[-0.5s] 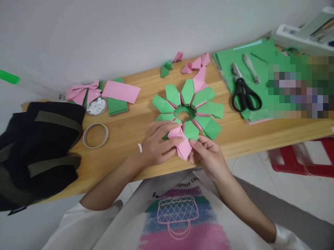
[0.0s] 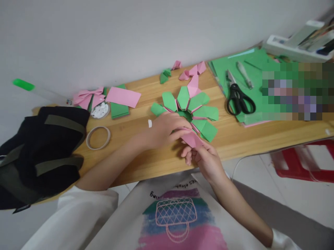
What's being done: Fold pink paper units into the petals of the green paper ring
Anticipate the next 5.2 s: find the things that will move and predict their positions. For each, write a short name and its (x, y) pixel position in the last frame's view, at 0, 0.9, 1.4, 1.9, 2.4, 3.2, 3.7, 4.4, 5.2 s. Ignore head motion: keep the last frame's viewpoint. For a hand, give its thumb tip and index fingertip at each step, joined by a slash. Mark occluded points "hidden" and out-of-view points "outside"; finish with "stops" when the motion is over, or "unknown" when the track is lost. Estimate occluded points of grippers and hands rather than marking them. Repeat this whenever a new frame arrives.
green and pink paper ring: (184, 116) (190, 129) (193, 133) (191, 135) (190, 137) (190, 135) (192, 132) (189, 133) (189, 135)
left hand: (189, 130)/(189, 134) (201, 124)/(202, 123) (201, 134)/(203, 119) (197, 129)/(193, 138) (200, 140)/(198, 144) (196, 139)/(194, 141) (194, 138)/(185, 143) (194, 140)/(188, 142) (187, 128)/(201, 131)
right hand: (191, 142)/(184, 144) (211, 139)/(210, 135) (220, 130)/(218, 131) (214, 132)/(211, 134) (208, 136)/(204, 142) (208, 133)/(207, 142) (209, 136)/(206, 144) (207, 136)/(207, 145) (209, 134)/(208, 142)

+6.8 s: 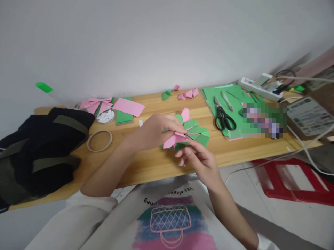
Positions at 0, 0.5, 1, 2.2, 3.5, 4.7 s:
green and pink paper ring: (183, 133) (181, 127) (169, 126) (158, 121) (175, 87) (180, 91)
left hand: (174, 131)/(187, 139) (166, 119)/(175, 122) (136, 119)/(145, 124) (170, 136)/(170, 136) (166, 68)/(166, 76) (177, 72)/(170, 90)
right hand: (186, 151)/(181, 140) (202, 149)/(199, 139) (213, 140)/(212, 139) (183, 145)/(180, 135) (184, 73)/(187, 80) (187, 80)/(187, 89)

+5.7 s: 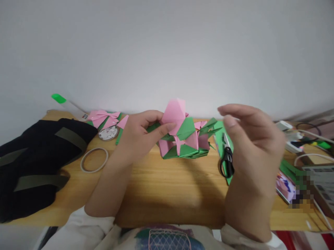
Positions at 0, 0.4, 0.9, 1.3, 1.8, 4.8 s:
green and pink paper ring: (184, 138) (177, 128) (175, 127) (183, 125) (184, 128) hidden
left hand: (178, 124)/(172, 128) (158, 105)/(156, 110) (159, 106)/(158, 110) (160, 107)/(158, 110) (154, 122)/(158, 122) unknown
right hand: (222, 120)/(220, 111) (200, 140)/(196, 127) (194, 140)/(190, 135) (198, 142)/(191, 137) (202, 141)/(195, 145) (267, 182)/(278, 180)

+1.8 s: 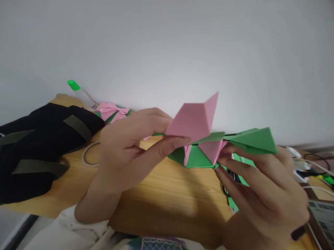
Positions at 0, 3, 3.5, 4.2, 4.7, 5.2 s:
green and pink paper ring: (211, 147) hidden hidden (202, 140) (183, 153) (181, 159)
right hand: (222, 161)/(216, 164) (268, 208)/(279, 208) (269, 208)/(282, 209) (268, 208)/(283, 209) (277, 211)/(292, 208) (194, 182)/(186, 170)

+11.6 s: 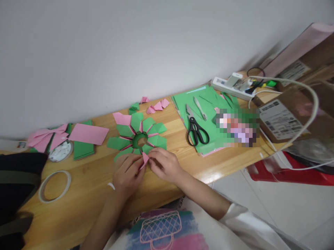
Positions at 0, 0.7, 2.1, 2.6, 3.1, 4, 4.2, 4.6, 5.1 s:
left hand: (144, 160)/(147, 163) (143, 159)/(143, 161) (138, 161)/(142, 161) (138, 163)/(141, 161) stops

